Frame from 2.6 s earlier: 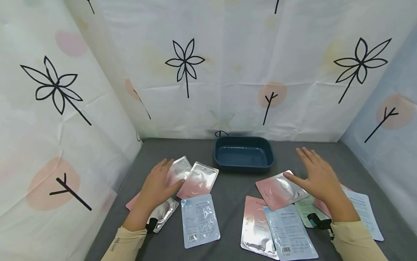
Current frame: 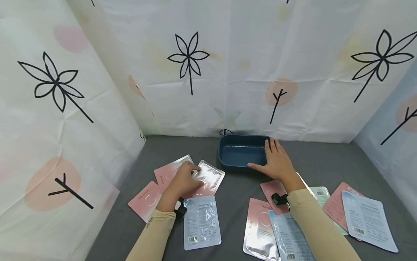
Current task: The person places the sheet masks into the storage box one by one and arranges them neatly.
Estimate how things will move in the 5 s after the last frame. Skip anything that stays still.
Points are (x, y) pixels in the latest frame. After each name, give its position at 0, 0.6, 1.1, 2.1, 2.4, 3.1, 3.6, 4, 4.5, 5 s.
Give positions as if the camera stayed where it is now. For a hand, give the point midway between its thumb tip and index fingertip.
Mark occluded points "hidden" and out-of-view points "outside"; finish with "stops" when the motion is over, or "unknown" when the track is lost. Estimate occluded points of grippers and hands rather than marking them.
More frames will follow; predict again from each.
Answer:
pink and silver sheet mask packet: (206, 181) (202, 180) (198, 179) (204, 167) (206, 164) (210, 156) (209, 155) (210, 154) (219, 151) (228, 151)
left hand: (201, 177) (193, 173) (191, 169) (198, 157) (198, 154) (199, 147) (196, 147) (197, 147) (207, 152) (214, 154)

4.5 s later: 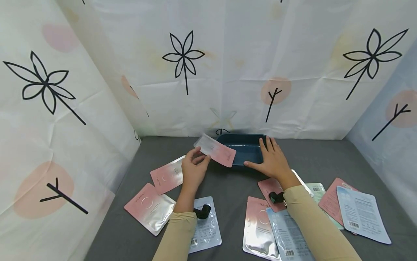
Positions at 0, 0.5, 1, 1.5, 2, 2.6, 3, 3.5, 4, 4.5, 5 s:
pink and silver sheet mask packet: (216, 151) (225, 151) (234, 153) (239, 154) stops
pink and silver sheet mask packet: (171, 175) (171, 175) (171, 175) (171, 175) (171, 175) (171, 175) (171, 175) (181, 183) stops
left hand: (204, 152) (211, 153) (219, 163) (218, 165) (206, 166) (181, 163) (177, 165) (177, 170) (177, 171) (175, 168) (174, 164)

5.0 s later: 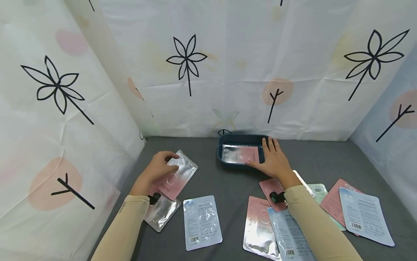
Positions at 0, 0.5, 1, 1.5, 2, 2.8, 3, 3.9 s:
pink and silver sheet mask packet: (177, 175) (177, 174) (181, 168) (189, 165) (199, 163) (209, 157) stops
left hand: (176, 163) (176, 162) (179, 158) (184, 155) (192, 154) (199, 149) stops

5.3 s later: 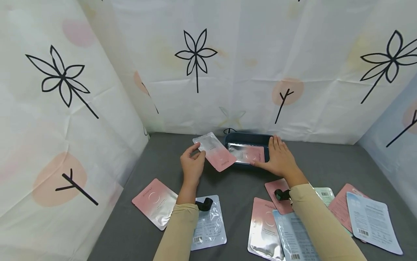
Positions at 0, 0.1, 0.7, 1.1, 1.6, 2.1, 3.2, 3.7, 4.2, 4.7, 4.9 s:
pink and silver sheet mask packet: (215, 152) (215, 152) (228, 151) (238, 151) (248, 153) stops
pink and silver sheet mask packet: (158, 204) (158, 204) (158, 204) (158, 204) (158, 204) (158, 204) (158, 204) (158, 204) (166, 209) (173, 207) (175, 206)
left hand: (200, 147) (202, 147) (217, 151) (222, 153) (224, 155) (187, 160) (135, 193) (131, 199) (139, 202) (145, 202) (146, 201)

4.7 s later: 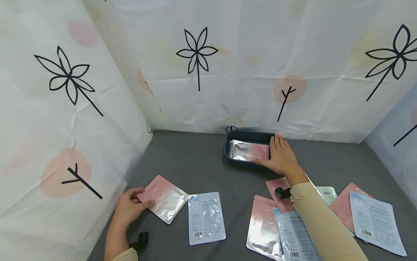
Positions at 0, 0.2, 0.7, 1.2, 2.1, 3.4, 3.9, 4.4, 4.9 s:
pink and silver sheet mask packet: (164, 199) (166, 198) (168, 196) (169, 188) (177, 175) (212, 159) (219, 153) (223, 145) (223, 145)
left hand: (147, 197) (149, 196) (150, 191) (151, 179) (165, 163) (204, 148) (214, 142) (218, 136) (214, 135)

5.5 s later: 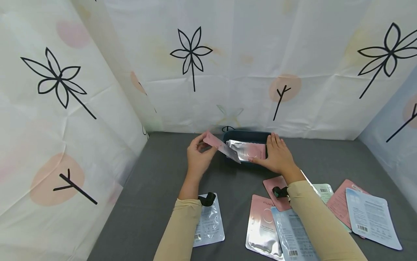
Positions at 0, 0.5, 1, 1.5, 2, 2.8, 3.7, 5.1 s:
pink and silver sheet mask packet: (222, 148) (242, 149) (247, 151) stops
left hand: (210, 140) (212, 144) (214, 148) (208, 152) (203, 167) (195, 189) (191, 199) (192, 213)

